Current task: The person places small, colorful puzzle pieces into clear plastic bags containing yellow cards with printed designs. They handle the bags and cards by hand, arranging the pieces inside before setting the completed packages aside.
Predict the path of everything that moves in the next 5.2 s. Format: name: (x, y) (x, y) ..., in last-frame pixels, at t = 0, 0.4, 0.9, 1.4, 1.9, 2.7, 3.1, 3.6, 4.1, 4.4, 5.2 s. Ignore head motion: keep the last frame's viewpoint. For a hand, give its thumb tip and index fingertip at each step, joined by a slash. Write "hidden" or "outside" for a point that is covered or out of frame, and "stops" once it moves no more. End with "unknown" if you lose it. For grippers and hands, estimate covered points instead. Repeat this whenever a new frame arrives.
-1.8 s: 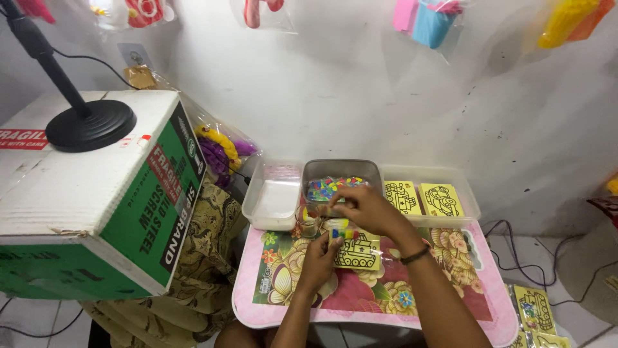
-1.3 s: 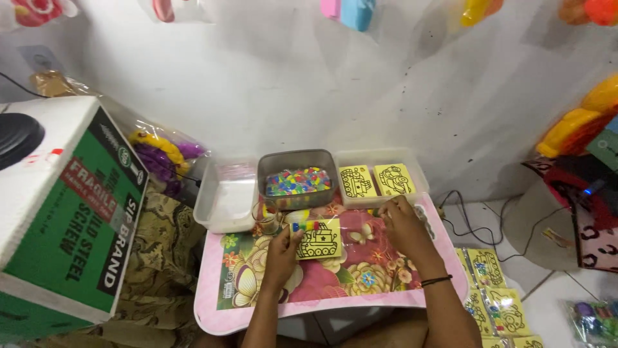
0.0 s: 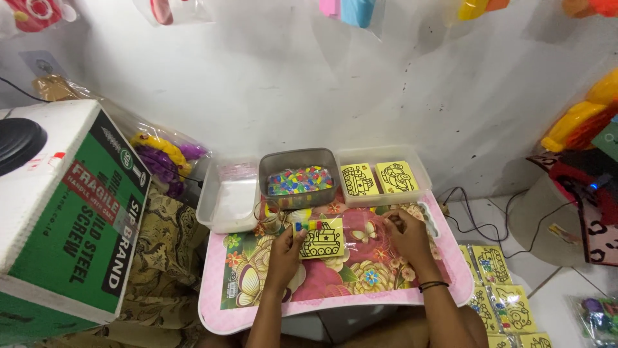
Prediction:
clear bag with yellow tank card and colorful pieces: (322, 239) (321, 240) (322, 239) (322, 240) (320, 241) (318, 239) (317, 239) (317, 238) (314, 231) (327, 223) (330, 254)
left hand: (304, 230)/(312, 230) (304, 230)/(312, 230) (305, 231)/(312, 230) (303, 230)/(311, 231) (300, 230)/(310, 230) (298, 227)/(307, 233) (298, 228)/(307, 232) (298, 227)/(307, 230) (293, 224)/(303, 225) (294, 227)/(310, 231) (313, 241)/(307, 221)
right hand: (384, 221)/(384, 217) (385, 228)/(385, 216) (388, 224)/(389, 218) (393, 223)/(397, 216) (387, 228)/(381, 222) (335, 243)/(329, 238) (337, 243)/(335, 237) (332, 244)/(329, 238) (334, 238)/(351, 203) (354, 222)/(376, 196) (341, 237)/(340, 215)

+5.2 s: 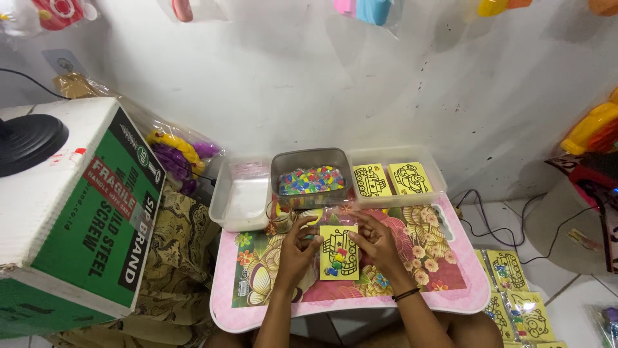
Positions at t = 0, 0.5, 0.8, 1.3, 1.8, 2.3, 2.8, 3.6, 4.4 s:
left hand: (322, 239)/(316, 219) (317, 232)/(319, 227) (318, 230)/(319, 233) (317, 232)/(316, 226) (334, 248)/(331, 238) (333, 245)/(331, 237) (330, 242)/(328, 222) (336, 258)/(328, 222) (324, 238)/(322, 222)
right hand: (350, 236)/(349, 213) (355, 230)/(356, 232) (357, 226)/(356, 232) (353, 227)/(353, 231) (351, 228)/(353, 230) (342, 241)/(340, 224) (336, 243)/(339, 225) (354, 238)/(354, 226) (359, 231)/(360, 232)

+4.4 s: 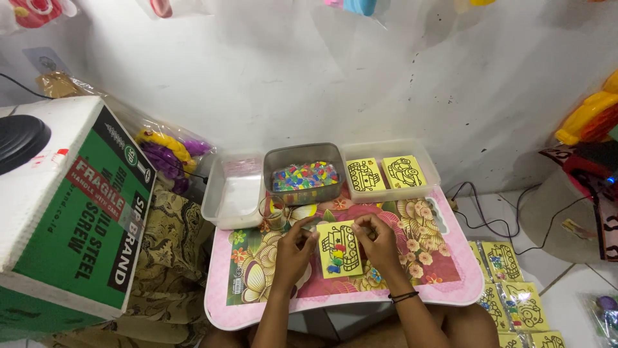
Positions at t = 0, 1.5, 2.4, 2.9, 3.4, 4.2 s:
clear bag with yellow tank card and colorful pieces: (340, 249) (349, 237) (512, 257) (564, 286) (563, 306) outside
left hand: (319, 234)/(316, 218) (313, 236)/(311, 223) (315, 235)/(318, 230) (317, 235)/(318, 230) (311, 232)/(311, 230) (296, 227)/(297, 223)
right hand: (354, 226)/(355, 227) (363, 227)/(365, 223) (530, 250)/(535, 245) (584, 279)/(592, 274) (582, 297)/(592, 295) outside

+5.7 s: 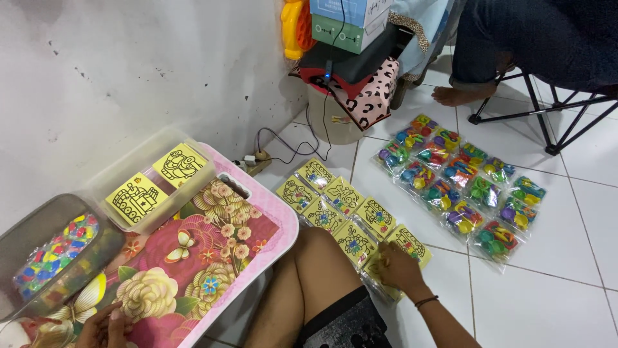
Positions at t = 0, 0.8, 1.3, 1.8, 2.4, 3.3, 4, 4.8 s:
left hand: (115, 312)/(117, 305) (120, 312)/(121, 308) (122, 312)/(123, 307) (126, 313)/(126, 307) (123, 318)/(123, 309) (106, 333)/(119, 334) outside outside
right hand: (378, 262)/(380, 249) (365, 234)/(369, 220) (355, 236)/(365, 218) (357, 232)/(366, 218) (305, 187)/(310, 174) (144, 287)/(161, 284) (140, 289)/(168, 285) (147, 286)/(173, 282)

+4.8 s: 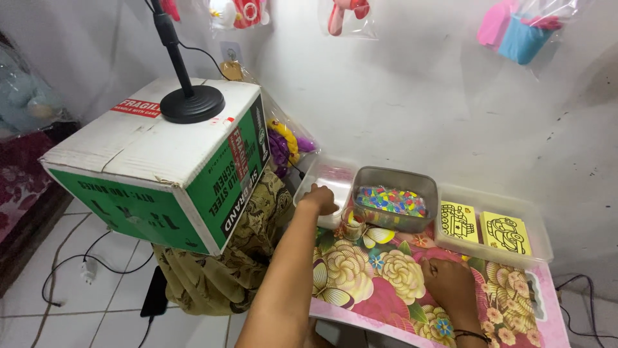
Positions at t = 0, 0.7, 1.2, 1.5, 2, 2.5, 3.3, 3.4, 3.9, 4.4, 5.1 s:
empty clear plastic bag: (333, 189) (376, 164) (443, 246) (441, 267) (427, 265) (422, 265) (420, 261) stops
left hand: (335, 208)/(328, 204) (375, 156)/(376, 148) (426, 263)/(430, 255) (403, 283)/(414, 272) (402, 257)/(401, 230) (397, 261)/(399, 257) (395, 255)/(388, 264) (394, 254)/(390, 263) stops
right hand: (422, 260)/(432, 276) (423, 264)/(435, 279) (464, 266)/(445, 261) (443, 269)/(461, 244) (455, 268)/(470, 241) (451, 270)/(449, 262) (448, 263)/(447, 268) (450, 263)/(447, 269) (453, 269)/(438, 268) (446, 273)/(433, 261) (448, 272)/(437, 276)

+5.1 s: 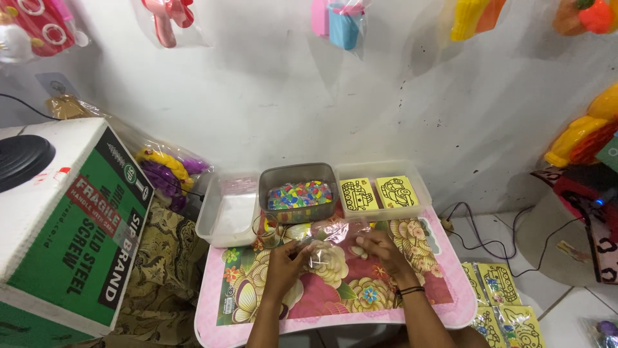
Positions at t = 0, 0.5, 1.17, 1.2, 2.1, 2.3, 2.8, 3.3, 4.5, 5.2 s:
yellow card with tank drawing: (358, 194) (358, 194) (358, 194) (358, 194) (358, 194) (358, 194) (358, 194) (362, 190) (391, 181) (381, 227)
right hand: (359, 240)/(353, 247) (359, 240)/(358, 253) (361, 239)/(350, 234) (360, 238)/(347, 226) (382, 218)/(366, 216) (385, 216)/(370, 225) (407, 193)/(408, 197) (371, 194)/(384, 190) (404, 180)/(401, 175) (395, 221)/(404, 212)

